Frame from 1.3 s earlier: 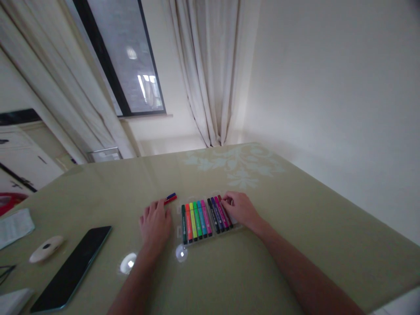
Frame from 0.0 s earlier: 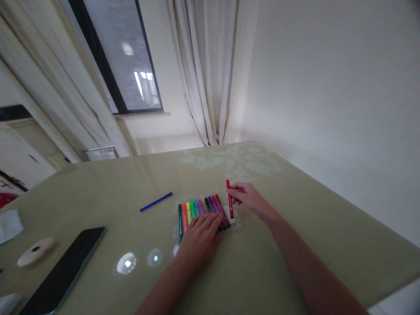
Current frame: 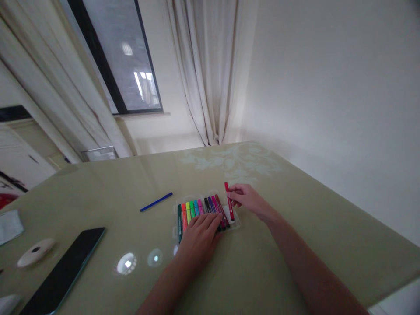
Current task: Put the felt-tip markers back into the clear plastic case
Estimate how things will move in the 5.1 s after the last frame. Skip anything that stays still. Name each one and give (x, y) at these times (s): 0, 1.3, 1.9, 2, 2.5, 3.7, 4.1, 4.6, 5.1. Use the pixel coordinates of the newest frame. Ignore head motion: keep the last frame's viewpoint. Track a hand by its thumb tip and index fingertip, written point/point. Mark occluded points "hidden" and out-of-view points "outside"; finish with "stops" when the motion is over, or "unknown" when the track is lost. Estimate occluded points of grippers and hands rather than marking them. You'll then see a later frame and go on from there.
red marker: (230, 201) (222, 210) stops
dark blue marker: (156, 201) (156, 201) (156, 201) (159, 201) (197, 199) (228, 209) stops
left hand: (219, 233)/(224, 216) (217, 233)/(226, 219) (200, 215)/(204, 204) (165, 203)/(167, 195) (188, 206)/(187, 205) (223, 238)/(229, 219) (223, 238)/(228, 219) (225, 241)/(231, 222) (228, 244)/(232, 222)
right hand: (224, 193)/(226, 195) (221, 206)/(223, 211) (220, 205)/(221, 209) (221, 201)/(221, 205) (212, 198)/(212, 206) (224, 201)/(225, 201) stops

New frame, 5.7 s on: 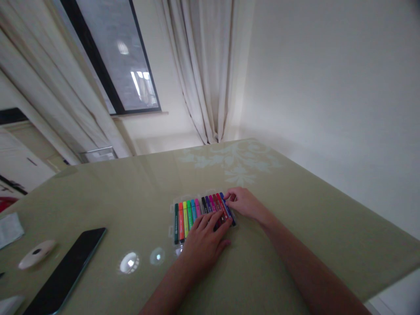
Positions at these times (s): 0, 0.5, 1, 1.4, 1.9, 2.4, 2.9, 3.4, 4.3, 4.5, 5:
clear plastic marker case: (202, 215) (202, 215) (204, 216) (201, 210) (197, 202) (199, 203) (200, 204) (199, 203) (204, 207) (203, 207) (213, 205)
dark blue marker: (228, 209) (228, 209) (227, 209) (220, 204) hidden hidden hidden hidden hidden hidden hidden
dark green and orange marker pair: (179, 222) (179, 222) (179, 222) (182, 207) hidden hidden hidden hidden hidden hidden hidden
left hand: (228, 241)/(232, 219) (218, 228)/(220, 215) (176, 203)/(172, 214) (160, 195)/(174, 196) (206, 214)/(195, 192) (202, 215)/(197, 195) (204, 216)/(198, 197) (203, 215)/(198, 197) (206, 219)/(205, 199) (205, 218)/(204, 199) (214, 223)/(210, 202)
right hand: (228, 202)/(224, 201) (224, 203)/(224, 200) (226, 197)/(227, 204) (221, 191)/(222, 196) (209, 195)/(208, 197) (208, 210)/(196, 199) (208, 216)/(193, 209) (206, 216)/(192, 208) (220, 199)/(207, 190) (219, 198)/(206, 189) (224, 191)/(218, 189)

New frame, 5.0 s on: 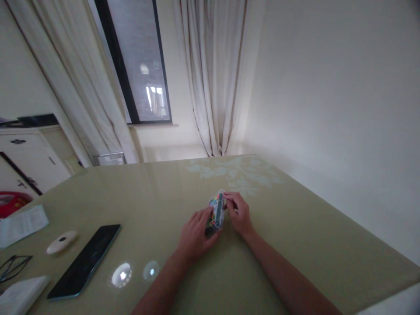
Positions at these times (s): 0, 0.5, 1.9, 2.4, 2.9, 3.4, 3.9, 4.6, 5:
clear plastic marker case: (217, 212) (224, 216) (269, 197) (269, 197) (269, 197) (266, 195) (221, 201) (202, 211) (206, 212)
left hand: (217, 230)/(214, 209) (219, 238)/(216, 207) (206, 222)/(206, 227) (205, 221)/(202, 230) (206, 216)/(205, 222) (208, 214)/(210, 206) (209, 215)/(207, 202) (209, 225)/(200, 203) (205, 224)/(207, 207)
right hand: (228, 200)/(222, 198) (226, 199)/(224, 198) (240, 202)/(239, 203) (238, 205)/(239, 208) (237, 208)/(237, 209) (254, 198)/(266, 186) (216, 209)/(224, 195) (217, 200)/(210, 201) (205, 222)/(198, 214)

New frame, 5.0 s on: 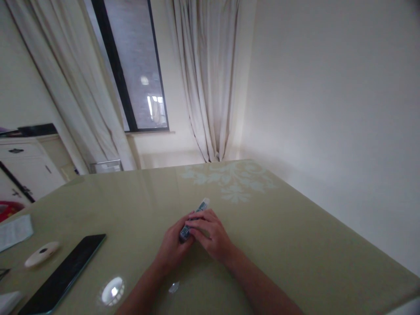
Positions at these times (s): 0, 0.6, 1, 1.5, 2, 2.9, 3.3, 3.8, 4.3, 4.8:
clear plastic marker case: (194, 220) (190, 227) (186, 227) (191, 223) (197, 229) (224, 229) stops
dark blue marker: hidden hidden hidden hidden (206, 237) (245, 224) stops
dark green and orange marker pair: hidden hidden hidden hidden hidden (206, 233) (207, 237) (206, 235) (206, 232) (182, 220)
left hand: (193, 233)/(196, 215) (196, 234)/(200, 218) (194, 232)/(199, 220) (190, 231)/(196, 212) (198, 239)/(196, 212) (212, 259)/(205, 230) (210, 258)/(210, 235) (212, 259)/(209, 225) (212, 256)/(202, 217) (185, 228)/(186, 216)
right hand: (191, 230)/(185, 222) (205, 214)/(200, 204) (204, 216)/(199, 212) (210, 205)/(210, 199) (210, 204)/(209, 204) (224, 207)/(216, 205) (204, 218)/(199, 217) (205, 213)/(202, 215) (211, 202)/(213, 213) (208, 206)/(204, 211)

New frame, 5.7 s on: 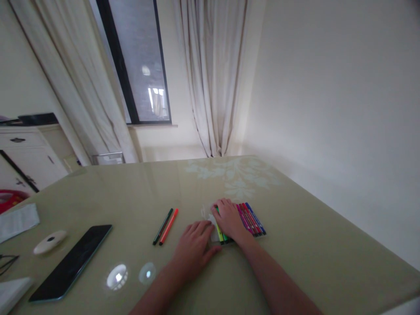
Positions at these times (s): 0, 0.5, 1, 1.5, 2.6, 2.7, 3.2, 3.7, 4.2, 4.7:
yellow and light green marker pair: (220, 229) (227, 220) (195, 213) (176, 215) (164, 225) stops
light blue and pink marker bunch: (229, 231) (229, 231) (229, 231) (229, 231) (229, 226) (230, 222) (198, 214) (181, 217) (173, 214) (173, 215)
left hand: (219, 248)/(217, 229) (218, 248)/(214, 221) (188, 223)/(193, 212) (174, 218)/(172, 215) (213, 244)/(213, 228) (213, 244)/(213, 224) (188, 224)/(194, 209) (179, 219)/(176, 216) (173, 214)/(168, 207) (178, 211)/(172, 205)
right hand: (213, 206)/(214, 208) (228, 190)/(231, 205) (220, 197)/(216, 203) (218, 206)/(219, 209) (224, 194)/(228, 205) (229, 190)/(233, 204) (217, 198)/(215, 205) (225, 200)/(226, 207) stops

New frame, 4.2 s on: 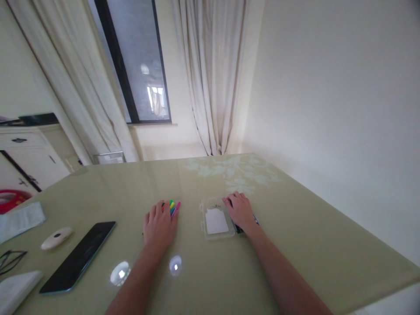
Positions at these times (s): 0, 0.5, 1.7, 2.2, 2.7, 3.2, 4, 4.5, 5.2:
light blue and pink marker bunch: (175, 210) (175, 211) (168, 219) stops
black and dark purple marker pair: (238, 228) (238, 228) (239, 222) (228, 219) (199, 210) (181, 211) (173, 219) stops
left hand: (175, 211)/(170, 204) (179, 207)/(174, 202) (216, 242)/(219, 228) (218, 243)/(216, 217) (187, 221)/(196, 205) (178, 216)/(178, 208) (214, 239)/(217, 223) (217, 242)/(220, 230) (216, 241)/(220, 230)
right hand: (225, 198)/(227, 203) (223, 199)/(227, 202) (229, 190)/(235, 205) (227, 189)/(229, 205) (221, 194)/(218, 198) (232, 192)/(234, 202) (232, 193)/(234, 203) (230, 193)/(234, 202) (228, 191)/(233, 201)

